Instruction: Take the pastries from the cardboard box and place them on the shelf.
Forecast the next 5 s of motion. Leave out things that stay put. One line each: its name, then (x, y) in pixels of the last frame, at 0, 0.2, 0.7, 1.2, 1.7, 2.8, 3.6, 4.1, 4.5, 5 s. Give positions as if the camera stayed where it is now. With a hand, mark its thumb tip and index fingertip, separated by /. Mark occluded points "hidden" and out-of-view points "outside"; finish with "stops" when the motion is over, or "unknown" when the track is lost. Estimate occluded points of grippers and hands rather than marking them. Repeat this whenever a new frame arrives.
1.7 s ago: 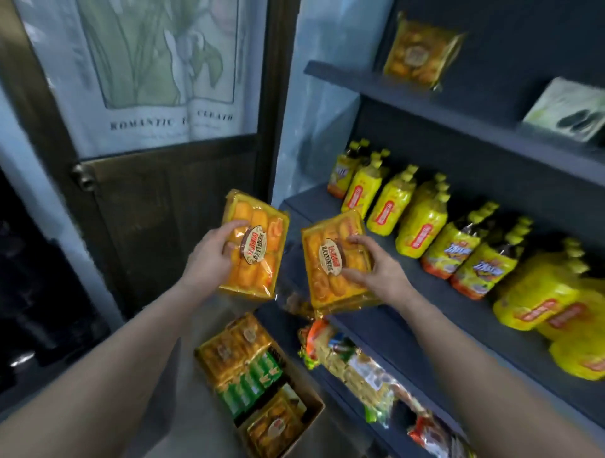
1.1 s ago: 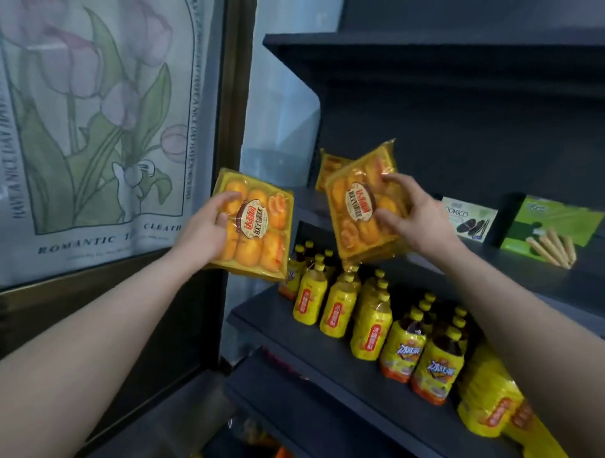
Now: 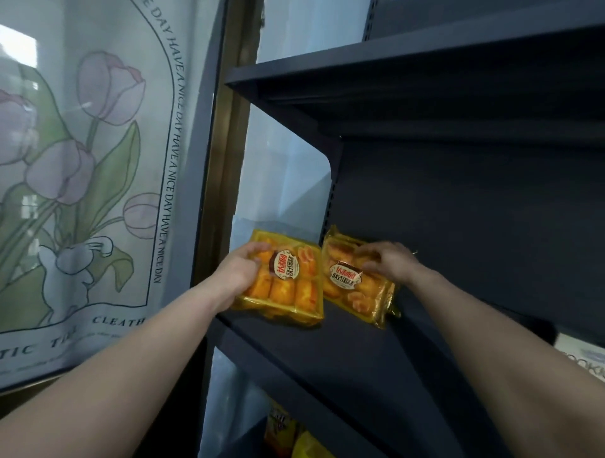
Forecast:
yellow pastry pack: (281, 277) (285, 279) (321, 278) (328, 283) (331, 279) hidden hidden hidden hidden hidden
yellow pastry pack: (354, 279) (354, 278) (371, 303) hidden hidden hidden hidden hidden hidden hidden
left hand: (257, 255)/(270, 242) (262, 256)/(275, 244) (304, 247)/(316, 222) (298, 295)/(303, 281) (301, 300)/(308, 282) outside outside outside outside outside
right hand: (361, 263)/(352, 252) (358, 264)/(351, 254) (324, 233)/(330, 211) (350, 279)/(360, 255) (365, 265)/(374, 257) outside outside outside outside outside

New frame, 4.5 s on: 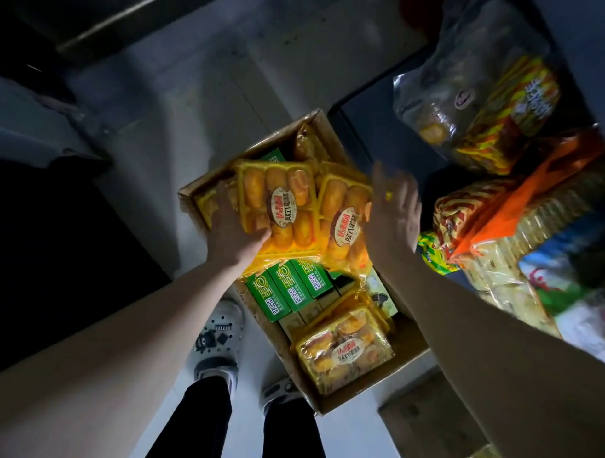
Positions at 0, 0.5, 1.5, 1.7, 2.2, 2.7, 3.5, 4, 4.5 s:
yellow pastry pack: (279, 208) (283, 231) hidden hidden hidden hidden hidden hidden hidden
yellow pastry pack: (344, 225) (359, 276) hidden hidden hidden hidden hidden hidden hidden
left hand: (275, 227)/(221, 181) (285, 247)/(265, 196) unknown
right hand: (369, 216)/(384, 166) (351, 262)/(385, 223) unknown

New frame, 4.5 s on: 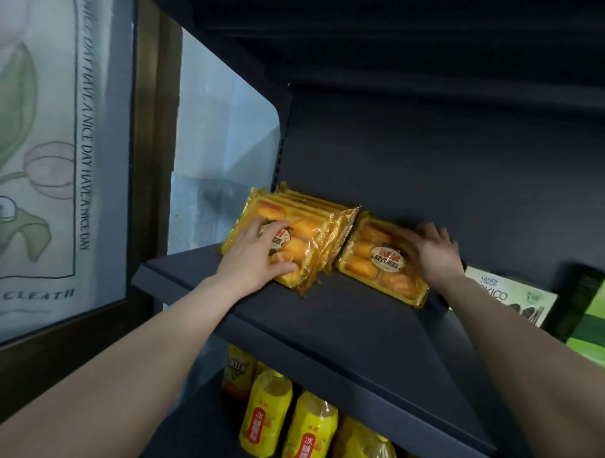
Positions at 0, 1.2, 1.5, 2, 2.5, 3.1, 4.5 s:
yellow pastry pack: (386, 260) (308, 319) hidden hidden hidden hidden hidden
left hand: (297, 264)/(287, 219) (99, 373)/(96, 327) outside outside outside outside outside
right hand: (404, 246)/(398, 230) (205, 407)/(215, 362) outside outside outside outside outside

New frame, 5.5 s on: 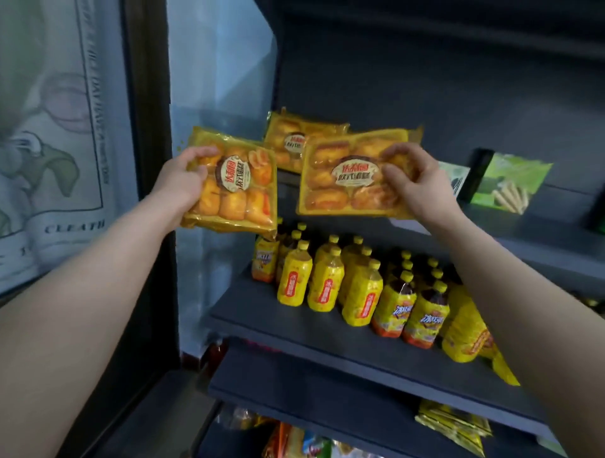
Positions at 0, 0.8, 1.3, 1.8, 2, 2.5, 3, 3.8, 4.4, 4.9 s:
yellow pastry pack: (232, 181) (300, 147) (315, 148) (387, 150) (384, 160) (367, 162) (367, 162) hidden hidden hidden
yellow pastry pack: (357, 173) (370, 158) (371, 158) hidden hidden hidden hidden hidden hidden hidden
left hand: (202, 163)/(219, 148) (279, 131)/(293, 117) (300, 125)/(300, 102) (373, 114)/(383, 82) (332, 148)/(330, 120) (321, 167)/(318, 145) (312, 162)/(306, 141) (150, 291)/(140, 269) outside outside
right hand: (386, 165)/(385, 157) (374, 177)/(390, 146) (390, 155)/(394, 128) (408, 120)/(416, 96) (414, 137)/(430, 115) (384, 166)/(394, 140) (382, 150)/(388, 128) (222, 291)/(215, 273) outside outside

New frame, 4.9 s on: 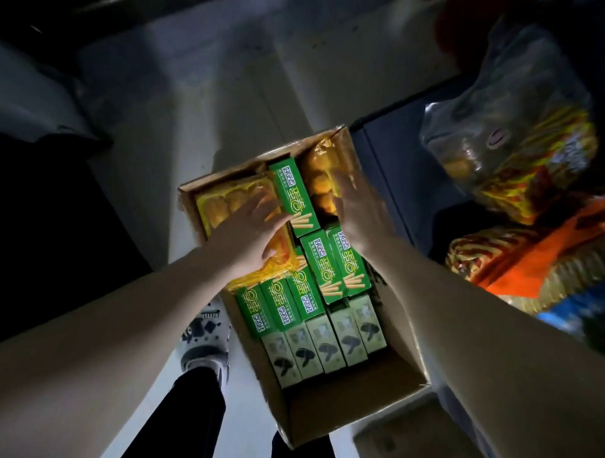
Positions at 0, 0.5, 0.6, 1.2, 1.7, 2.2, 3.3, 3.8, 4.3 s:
yellow pastry pack: (248, 229) (244, 230) (246, 229) (237, 199) hidden hidden hidden hidden hidden
yellow pastry pack: (324, 177) (317, 173) (322, 178) (490, 229) hidden hidden hidden hidden hidden
left hand: (275, 250)/(291, 208) (274, 222)/(283, 214) (275, 221)/(281, 211) (227, 161)/(185, 117) unknown
right hand: (337, 198)/(333, 169) (320, 192)/(311, 151) (327, 194)/(323, 146) (468, 232)/(429, 208) unknown

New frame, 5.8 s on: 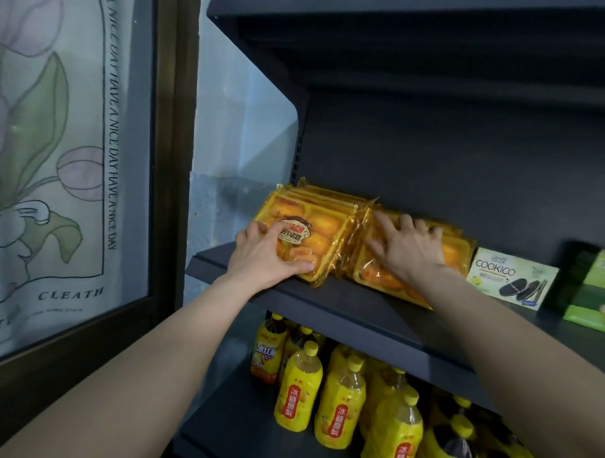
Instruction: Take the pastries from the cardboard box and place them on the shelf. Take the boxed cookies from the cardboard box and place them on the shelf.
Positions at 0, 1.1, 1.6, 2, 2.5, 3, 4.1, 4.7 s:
yellow pastry pack: (301, 233) (271, 271) hidden hidden hidden hidden hidden hidden
yellow pastry pack: (411, 260) (405, 307) hidden hidden hidden hidden hidden hidden
left hand: (314, 265)/(288, 222) (186, 399)/(183, 357) outside outside outside outside outside outside
right hand: (370, 236)/(379, 212) (303, 376)/(316, 338) outside outside outside outside outside outside

